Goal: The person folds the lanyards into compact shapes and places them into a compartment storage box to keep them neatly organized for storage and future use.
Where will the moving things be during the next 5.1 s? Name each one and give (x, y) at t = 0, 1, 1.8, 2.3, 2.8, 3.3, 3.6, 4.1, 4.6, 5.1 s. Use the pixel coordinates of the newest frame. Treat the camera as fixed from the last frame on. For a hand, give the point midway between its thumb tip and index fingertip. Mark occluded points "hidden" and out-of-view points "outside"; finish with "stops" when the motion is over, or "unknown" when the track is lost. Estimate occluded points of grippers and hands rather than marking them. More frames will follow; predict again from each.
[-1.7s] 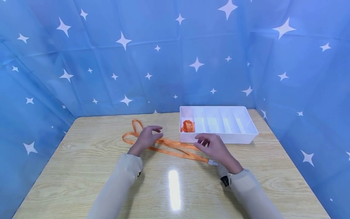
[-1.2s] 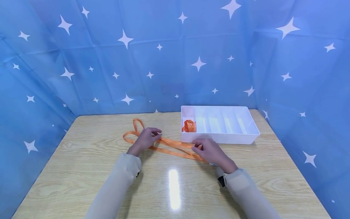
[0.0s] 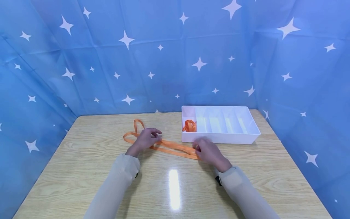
orange lanyard with white clip: (165, 143) (168, 141) (173, 138) (175, 135) (180, 132) (175, 134) (175, 132) (176, 133) (178, 131) (182, 130)
left hand: (166, 137) (179, 143) (175, 140) (176, 138) (183, 133) (186, 128) (187, 125) (189, 124) (192, 119) (194, 115)
right hand: (199, 152) (193, 146) (202, 140) (203, 139) (202, 137) (201, 138) (200, 138) (202, 136) (199, 133) (191, 135)

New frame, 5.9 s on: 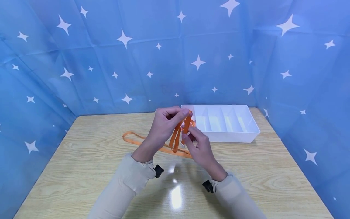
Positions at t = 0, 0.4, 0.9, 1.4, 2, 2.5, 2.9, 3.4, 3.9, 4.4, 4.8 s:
orange lanyard with white clip: (181, 130) (181, 130) (182, 129) (182, 130) (180, 134) (180, 133) (180, 136) (180, 136) (184, 137) (186, 135) (190, 134)
left hand: (194, 113) (193, 112) (194, 112) (194, 112) (191, 111) (186, 106) (180, 104) (179, 109) (182, 117) (185, 120) (188, 126)
right hand: (186, 134) (180, 140) (179, 140) (179, 140) (179, 144) (179, 144) (179, 146) (179, 147) (182, 143) (185, 140) (191, 134)

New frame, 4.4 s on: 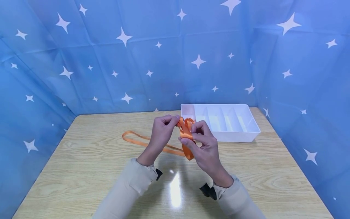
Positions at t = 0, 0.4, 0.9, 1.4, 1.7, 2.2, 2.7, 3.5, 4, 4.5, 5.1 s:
orange lanyard with white clip: (186, 135) (190, 133) (192, 134) (192, 134) (192, 133) (193, 133) (192, 131) (192, 131) (192, 132) (192, 131) (192, 127)
left hand: (185, 120) (188, 126) (193, 131) (195, 139) (192, 137) (201, 148) (200, 147) (198, 143) (196, 143) (195, 144) (194, 140)
right hand: (185, 140) (191, 134) (195, 130) (194, 128) (195, 127) (195, 126) (194, 127) (195, 124) (198, 127) stops

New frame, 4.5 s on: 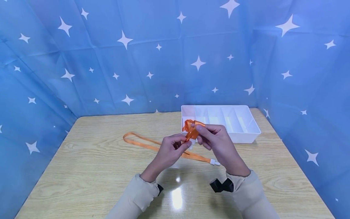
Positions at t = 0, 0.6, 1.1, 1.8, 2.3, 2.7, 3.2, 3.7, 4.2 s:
orange lanyard with white clip: (192, 132) (192, 128) (190, 129) (187, 133) (185, 135) stops
left hand: (195, 144) (194, 141) (192, 140) (191, 138) (189, 138) (190, 137) (185, 137) (191, 139) (194, 143)
right hand: (200, 130) (198, 129) (195, 132) (189, 142) (188, 147) (187, 147) (187, 150) (187, 148) (193, 143)

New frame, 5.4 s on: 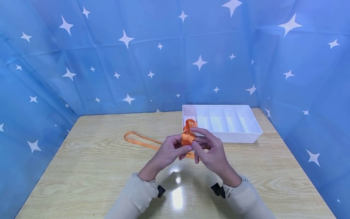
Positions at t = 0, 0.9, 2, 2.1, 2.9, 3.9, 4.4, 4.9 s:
orange lanyard with white clip: (188, 138) (183, 131) (199, 121) (200, 121) (204, 122) (208, 123) (209, 126) (204, 125)
left hand: (197, 146) (193, 135) (206, 125) (207, 125) (210, 126) (211, 125) (211, 120) (209, 119)
right hand: (197, 137) (204, 131) (227, 119) (227, 119) unknown

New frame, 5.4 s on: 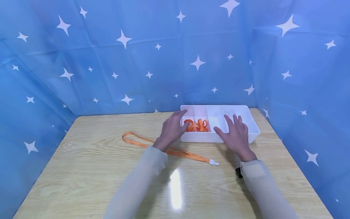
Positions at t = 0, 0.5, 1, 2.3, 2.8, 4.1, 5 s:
orange lanyard with white clip: (151, 144) (151, 144) (151, 144) (151, 144) (154, 152) (159, 149) (166, 143)
left hand: (192, 117) (181, 121) (177, 128) (166, 142) (166, 146) (168, 145) (177, 139)
right hand: (225, 122) (218, 122) (205, 131) (185, 149) (186, 153) (190, 156) (184, 151)

